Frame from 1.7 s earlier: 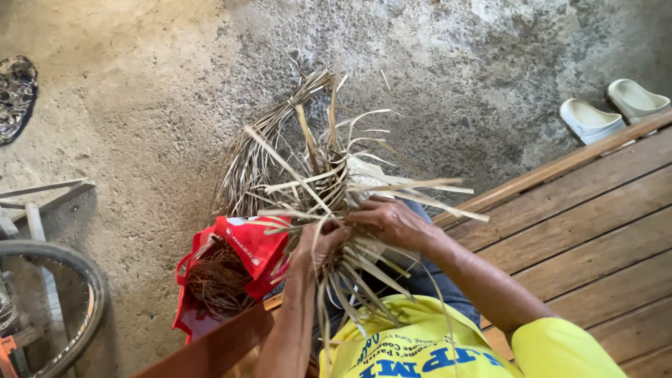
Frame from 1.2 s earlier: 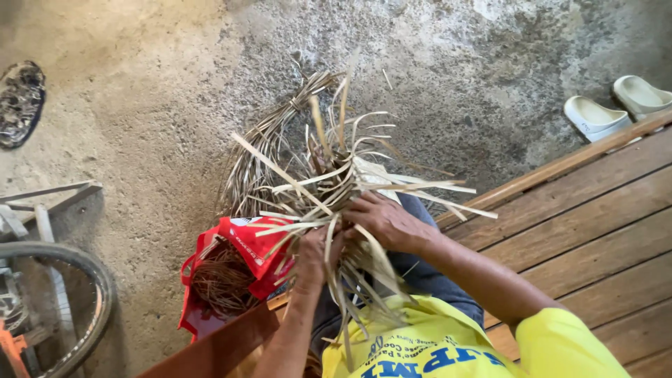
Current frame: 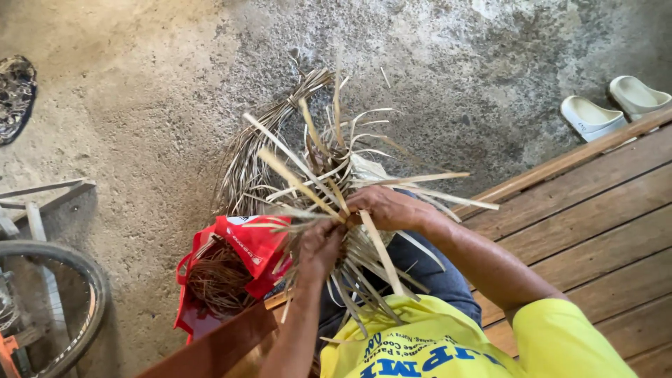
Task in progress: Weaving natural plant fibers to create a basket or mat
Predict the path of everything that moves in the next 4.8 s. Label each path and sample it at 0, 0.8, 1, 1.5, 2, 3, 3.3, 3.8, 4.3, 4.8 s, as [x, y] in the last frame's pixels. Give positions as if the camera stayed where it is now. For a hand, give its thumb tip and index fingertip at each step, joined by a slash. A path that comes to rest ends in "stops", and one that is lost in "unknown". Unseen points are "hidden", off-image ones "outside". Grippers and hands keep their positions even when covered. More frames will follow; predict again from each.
left hand: [346, 227]/[347, 226] [349, 230]/[354, 225] [348, 228]/[350, 222] [345, 229]/[347, 229] [350, 218]/[356, 221] [363, 222]/[356, 223] [362, 221]/[358, 218] [358, 224]/[356, 224] [356, 221]/[353, 218] [345, 222]/[343, 233]
right hand: [345, 223]/[355, 225] [364, 237]/[346, 225] [353, 221]/[344, 214] [366, 234]/[353, 226] [367, 220]/[353, 214] [337, 219]/[344, 221] [341, 216]/[334, 215] [363, 215]/[365, 213] [375, 210]/[368, 211] [359, 257]/[354, 252]

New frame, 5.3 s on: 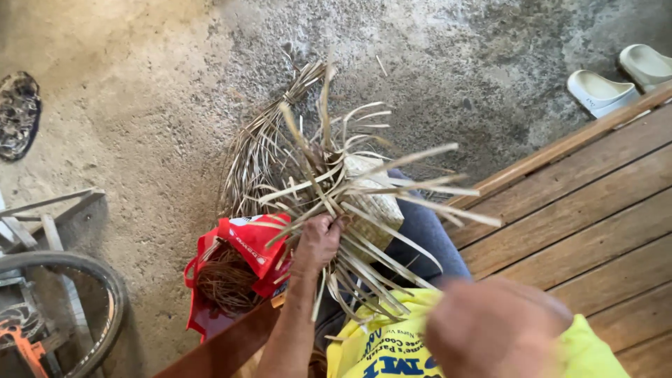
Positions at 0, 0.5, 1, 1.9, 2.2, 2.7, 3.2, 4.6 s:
partly woven straw basket: [359, 200] [360, 198] [348, 197] [346, 195] [348, 196] [351, 196] stops
left hand: [341, 222]/[341, 228] [344, 225]/[340, 226] [342, 234]/[345, 234] [336, 233]/[343, 228] [345, 231]/[345, 224] [348, 227]/[353, 218] [355, 226]/[357, 223] [363, 215]/[358, 212]

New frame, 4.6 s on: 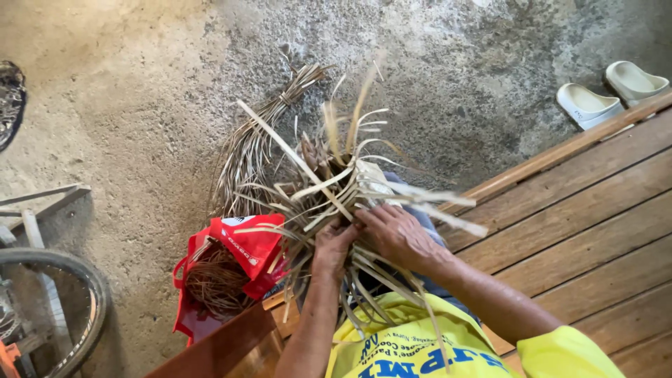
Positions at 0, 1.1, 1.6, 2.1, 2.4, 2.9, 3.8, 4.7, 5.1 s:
left hand: [363, 219]/[358, 216] [368, 218]/[353, 218] [346, 235]/[349, 233] [342, 224]/[343, 221] [350, 234]/[350, 227] [351, 242]/[348, 232] [356, 224]/[351, 223] [351, 224]/[346, 215] [353, 220]/[354, 215]
right hand: [365, 228]/[358, 216] [371, 227]/[359, 217] [351, 226]/[342, 214] [367, 242]/[354, 230] [372, 244]/[356, 232] [363, 231]/[350, 220] [351, 227]/[349, 223] [359, 231]/[358, 228] [366, 234]/[352, 225]

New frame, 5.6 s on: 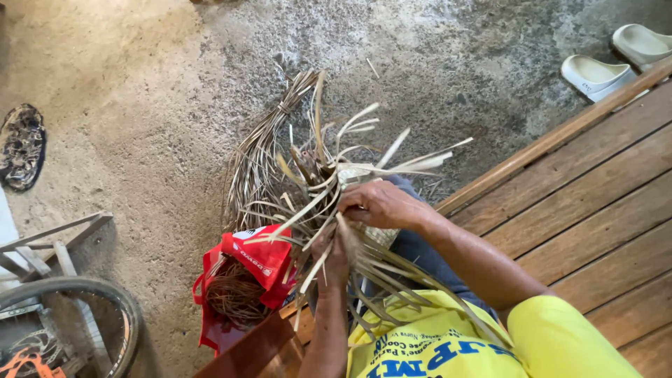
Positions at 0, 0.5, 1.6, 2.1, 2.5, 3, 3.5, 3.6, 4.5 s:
partly woven straw basket: [352, 206] [308, 205] [320, 216] [314, 246] [320, 253] [295, 250] [352, 224] [347, 244] [351, 230]
left hand: [343, 225]/[348, 223] [268, 227]/[279, 216] [294, 275]/[306, 262] [334, 309]/[340, 294] [331, 310]/[328, 298] [312, 306]/[308, 291] [319, 272]/[321, 259] [330, 272]/[335, 264] [303, 317]/[337, 294]
right hand: [343, 217]/[343, 213] [389, 188]/[384, 185] [579, 316]/[580, 339] [334, 231]/[333, 214] [356, 230]/[355, 210] [401, 147]/[397, 132] [437, 245]/[436, 218] [406, 253]/[403, 228] [295, 251]/[283, 206]

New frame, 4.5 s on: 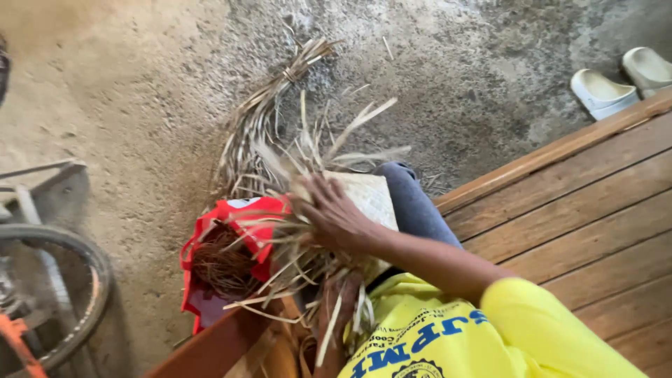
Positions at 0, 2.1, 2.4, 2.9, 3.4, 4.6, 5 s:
partly woven straw basket: [350, 215] [354, 227] [358, 229] [355, 221] [353, 219] [353, 226] [346, 218]
left hand: [289, 295]/[324, 275] [347, 264]/[347, 262] [346, 268]/[351, 262] [351, 263]/[351, 257] [353, 266]/[354, 263] [343, 270]/[339, 260] [355, 279]/[357, 274]
right hand: [300, 235]/[291, 188] [626, 352]/[626, 344] [546, 311]/[553, 306] [358, 262]/[342, 250] [346, 261]/[349, 248] [353, 250]/[347, 244] [359, 267]/[346, 254]

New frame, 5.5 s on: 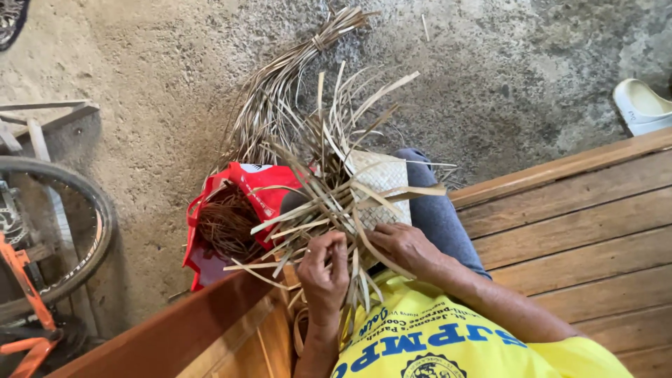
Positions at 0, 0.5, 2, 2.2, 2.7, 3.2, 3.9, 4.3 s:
left hand: [339, 241]/[339, 235] [350, 258]/[348, 244] [364, 257]/[361, 247] [365, 255]/[354, 245] [365, 253]/[365, 243] [363, 256]/[360, 250] [289, 301]/[274, 296] [350, 272]/[348, 254]
right hand: [373, 249]/[366, 238] [377, 249]/[366, 235] [393, 228]/[388, 221] [401, 219]/[395, 205] [376, 248]/[362, 237] [364, 249]/[353, 243] [364, 250]/[362, 240] [363, 248]/[355, 239]

